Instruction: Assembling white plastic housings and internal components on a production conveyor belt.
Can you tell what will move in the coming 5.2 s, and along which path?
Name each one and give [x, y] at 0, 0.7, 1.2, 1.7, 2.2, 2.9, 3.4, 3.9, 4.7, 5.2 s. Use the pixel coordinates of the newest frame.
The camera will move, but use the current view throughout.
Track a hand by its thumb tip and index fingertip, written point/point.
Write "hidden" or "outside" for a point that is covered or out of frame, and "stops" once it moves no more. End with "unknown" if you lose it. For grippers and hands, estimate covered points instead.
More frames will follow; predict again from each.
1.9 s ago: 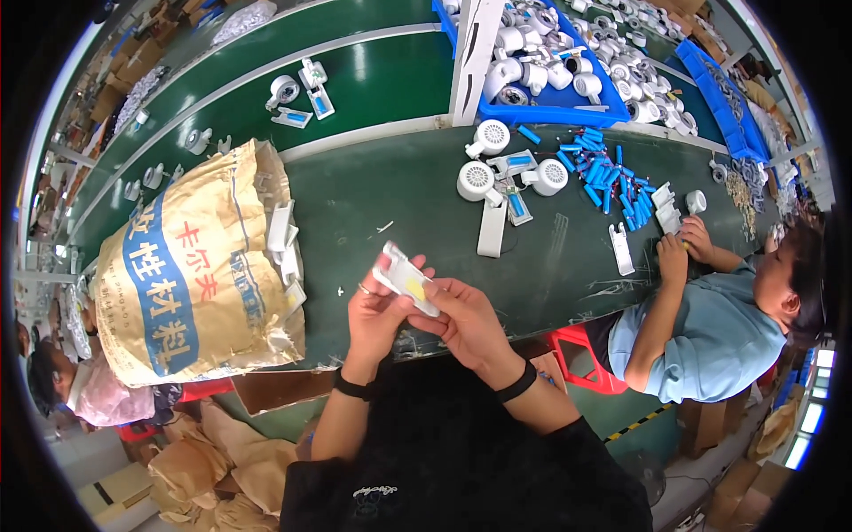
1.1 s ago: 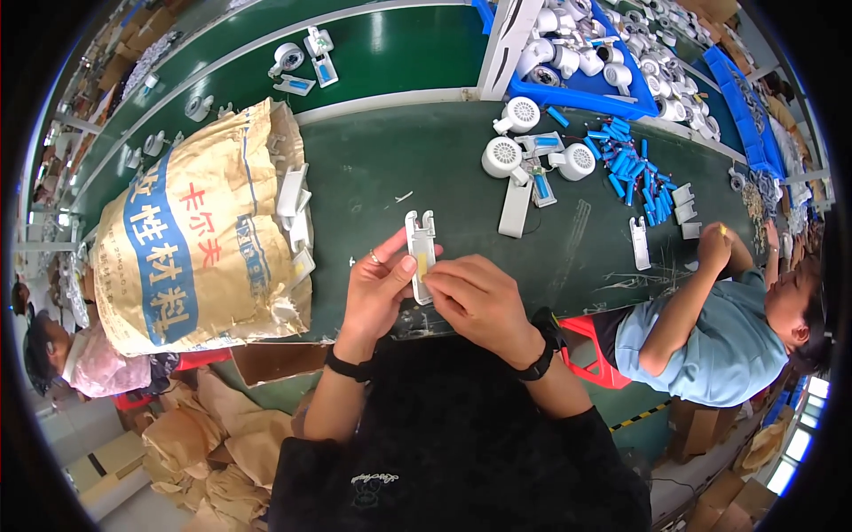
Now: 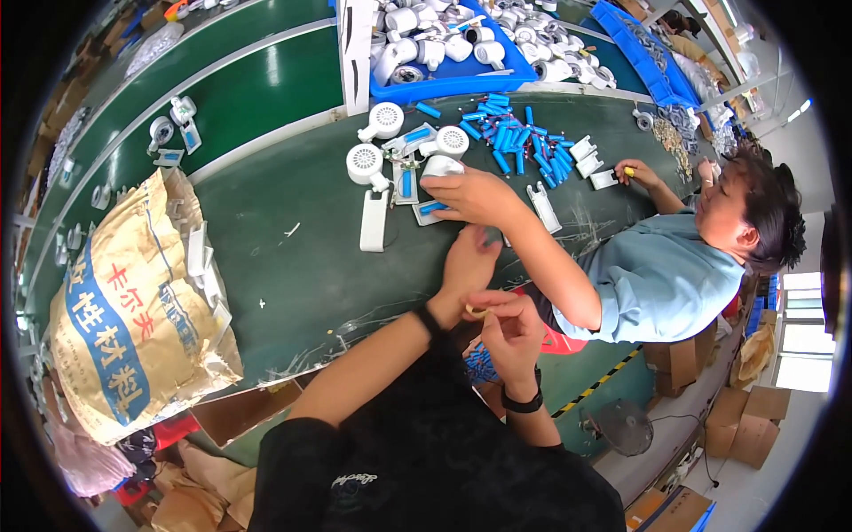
white plastic handle housing: [451, 247] [535, 222] stops
white plastic handle housing: hidden [209, 232] [256, 288] [282, 287] [287, 286] [446, 261] [523, 232] stops
white plastic handle housing: hidden hidden hidden hidden hidden hidden hidden hidden [256, 330] [315, 315]
yellow backing strip: hidden hidden [271, 293] [301, 291] [306, 289] [468, 275] [511, 308] hidden hidden hidden
left hand: [490, 250]/[481, 229] [214, 237]/[204, 234] [247, 284]/[253, 251] [286, 285]/[294, 257] [294, 285]/[298, 256] [440, 254]/[444, 235] [522, 236]/[515, 209] [281, 297]/[268, 279] [252, 323]/[250, 306] [308, 312]/[300, 268]
right hand: [487, 313]/[494, 309] [361, 281]/[362, 300] [320, 294]/[305, 283] [321, 311]/[307, 305] [328, 312]/[320, 307] [472, 279]/[472, 275] [520, 314]/[521, 307] [410, 279]/[415, 310] [283, 317]/[281, 294] [358, 317]/[360, 306]

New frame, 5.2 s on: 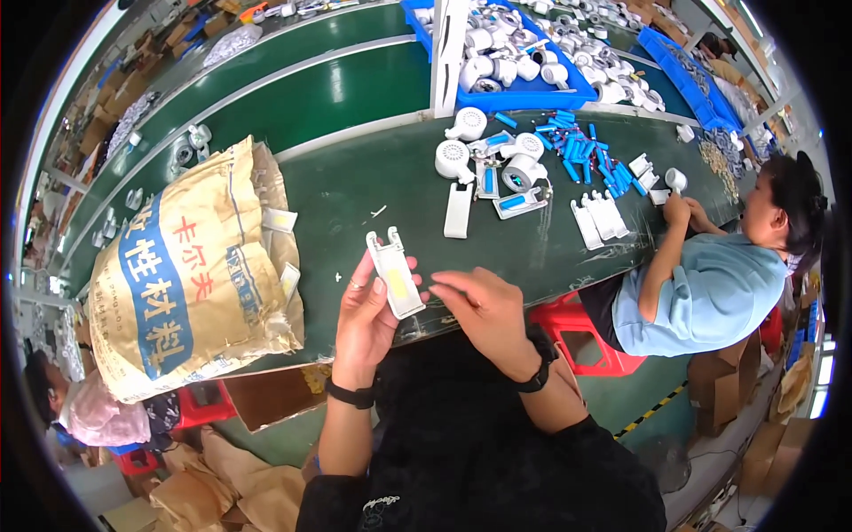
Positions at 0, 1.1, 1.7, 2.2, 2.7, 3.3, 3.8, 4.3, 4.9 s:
white plastic handle housing: [395, 274] [517, 266] [571, 221] stops
white plastic handle housing: [278, 219] [278, 219] [278, 219] [309, 211] [407, 285] [409, 291] [411, 296] [426, 292] [520, 267]
yellow backing strip: [398, 282] [554, 265] hidden hidden hidden hidden hidden hidden hidden
yellow backing strip: hidden hidden hidden hidden [418, 296] [413, 300] [414, 302] [428, 301] [551, 266]
left hand: [382, 283]/[377, 242] [513, 266]/[510, 247] [422, 239]/[413, 219] [301, 234]/[309, 207] [433, 311]/[395, 254] [400, 303]/[394, 266] [405, 307]/[399, 270] [417, 302]/[413, 268] [515, 268]/[509, 253]
right hand: [431, 291]/[434, 281] [561, 269]/[558, 267] [555, 285]/[553, 306] [446, 276]/[434, 279] [436, 287]/[440, 310] [434, 321]/[424, 314] [437, 324]/[425, 318] [451, 325]/[441, 316] [552, 276]/[554, 272]

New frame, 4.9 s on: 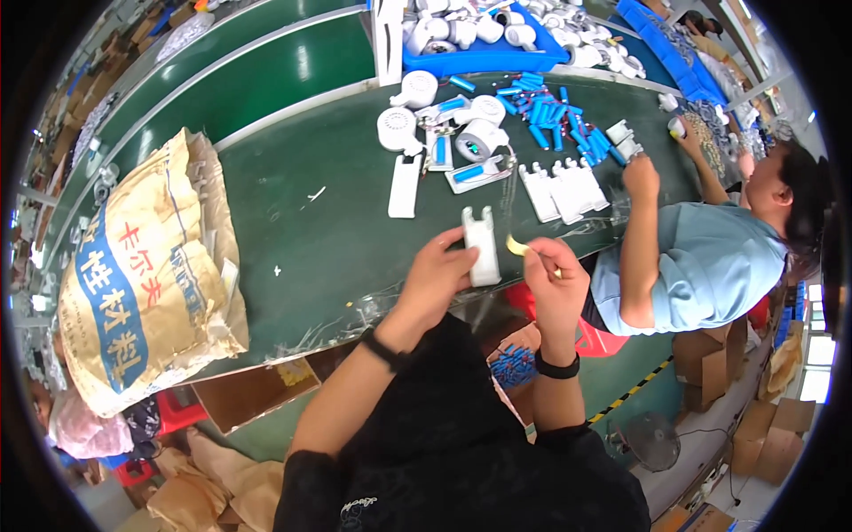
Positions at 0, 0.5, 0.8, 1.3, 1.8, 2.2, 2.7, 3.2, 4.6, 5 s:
white plastic handle housing: [481, 247] [525, 204] stops
yellow backing strip: [516, 246] [549, 292] [389, 323] hidden hidden hidden hidden hidden hidden hidden
white fan head with wired battery housing: [397, 129] [397, 129] [397, 129] [397, 129] [397, 129] [395, 131] [290, 153] [285, 156] [284, 163] [284, 164]
white fan head with wired battery housing: [478, 141] [478, 141] [478, 141] [478, 141] [478, 141] [476, 141] [408, 147] [417, 156] stops
left hand: [475, 248]/[470, 231] [523, 221]/[503, 195] [330, 326]/[299, 298] [236, 457]/[218, 449] [349, 163]/[342, 136] [401, 160]/[406, 134] [290, 186]/[279, 185] [301, 183]/[305, 187] [297, 213]/[286, 207] [294, 213]/[283, 205]
right hand: [518, 257]/[520, 252] [563, 266]/[555, 286] [364, 298]/[361, 309] [275, 373]/[274, 350] [387, 281]/[377, 262] [484, 153]/[496, 129] [435, 151]/[439, 128] [451, 166]/[461, 145] [456, 177]/[469, 170] [451, 178]/[463, 174]

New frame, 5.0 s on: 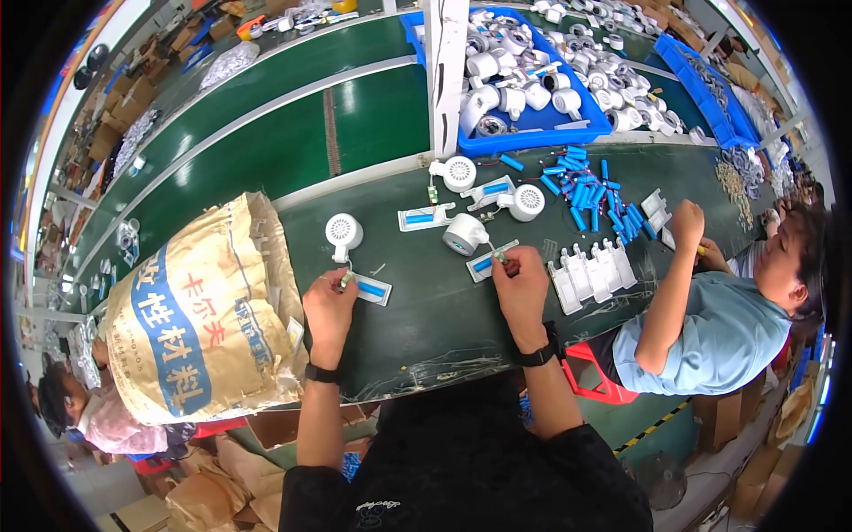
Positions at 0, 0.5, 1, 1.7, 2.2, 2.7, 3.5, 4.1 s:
white fan head with wired battery housing: [343, 233] [344, 233] [344, 232] [339, 233] [274, 125] [211, 174] stops
white fan head with wired battery housing: [465, 234] [465, 235] [447, 240] [420, 247] [321, 124] [247, 156] stops
white fan head with wired battery housing: [458, 174] [458, 174] [458, 174] [458, 174] [458, 174] [458, 174] [331, 291] [323, 302]
white fan head with wired battery housing: [526, 202] [526, 202] [526, 202] [526, 202] [526, 202] [526, 202] [410, 272] [407, 274]
left hand: [352, 279]/[342, 269] [353, 280]/[344, 272] [354, 279]/[343, 271] [353, 240]/[324, 211] [283, 136]/[262, 124] [417, 179]/[407, 187] [360, 321]/[367, 317] [354, 335]/[356, 324]

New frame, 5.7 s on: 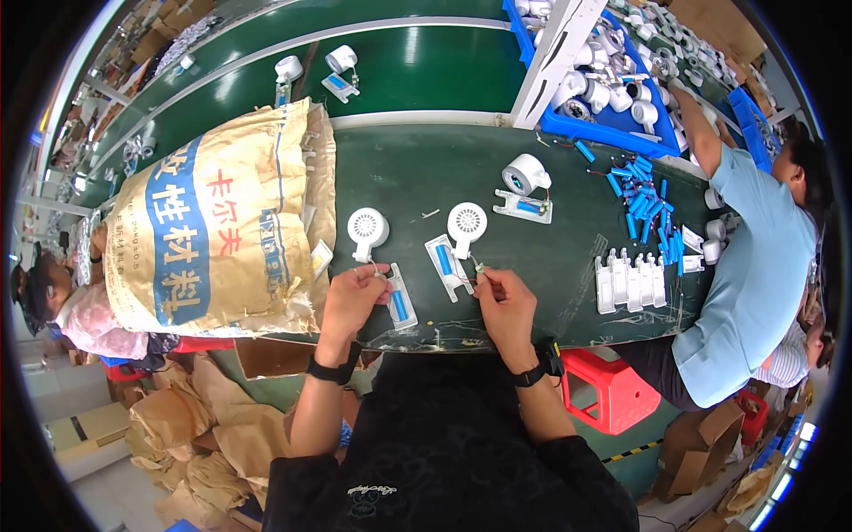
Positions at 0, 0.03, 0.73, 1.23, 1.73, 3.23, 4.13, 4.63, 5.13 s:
white fan head with wired battery housing: [367, 227] [368, 228] [368, 228] [369, 214] [376, 86] [324, 45] stops
white fan head with wired battery housing: [467, 222] [467, 222] [467, 223] [459, 219] [413, 86] [354, 35] stops
white fan head with wired battery housing: [524, 176] [524, 176] [524, 176] [524, 176] [524, 176] [418, 172] [405, 77] [395, 53] [392, 59]
left hand: [382, 277]/[387, 269] [382, 277]/[387, 269] [382, 277]/[387, 269] [391, 246]/[395, 254] [388, 113]/[394, 123] [422, 166]/[411, 163] [408, 66]/[410, 74] [397, 55]/[393, 62] [393, 63]/[389, 68]
right hand: [482, 277]/[483, 272] [482, 277]/[483, 272] [482, 277]/[483, 270] [457, 246]/[493, 219] [402, 100]/[424, 94] [461, 196]/[467, 184] [446, 90]/[455, 87] [424, 70]/[431, 69] [419, 78]/[426, 71]

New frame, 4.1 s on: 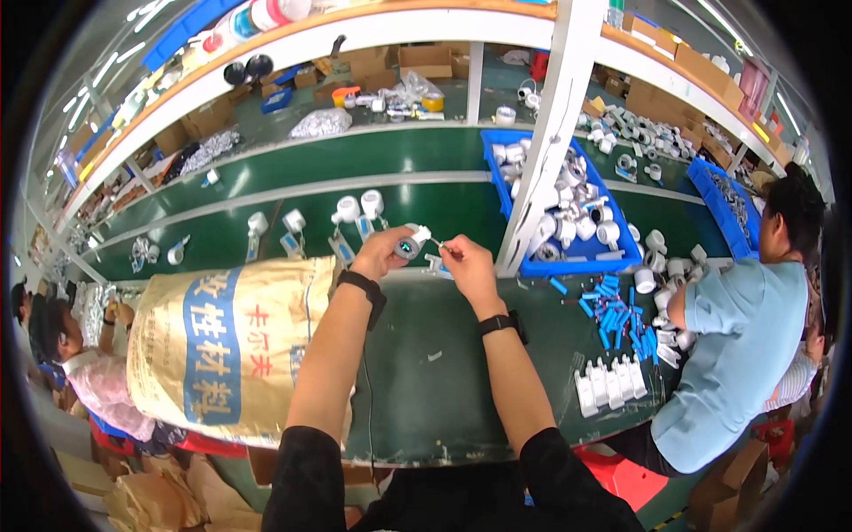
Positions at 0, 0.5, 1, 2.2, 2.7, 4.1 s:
white fan head with wired battery housing: [409, 245] [399, 214] [396, 219] [353, 243] stops
brown printed paper sack: [226, 348] [226, 348] [226, 348] [225, 341] [216, 357] [270, 359]
bunch of white plastic housings: hidden hidden hidden [319, 329] [349, 338] [382, 363]
left hand: [409, 229]/[411, 235] [398, 213]/[395, 219] [395, 221]/[391, 224] [238, 365]/[238, 353] [264, 382]/[262, 365] [464, 410]/[476, 389]
right hand: [441, 252]/[447, 249] [421, 229]/[427, 228] [417, 236]/[423, 230] [246, 373]/[238, 351] [306, 401]/[288, 381] [498, 420]/[488, 406]

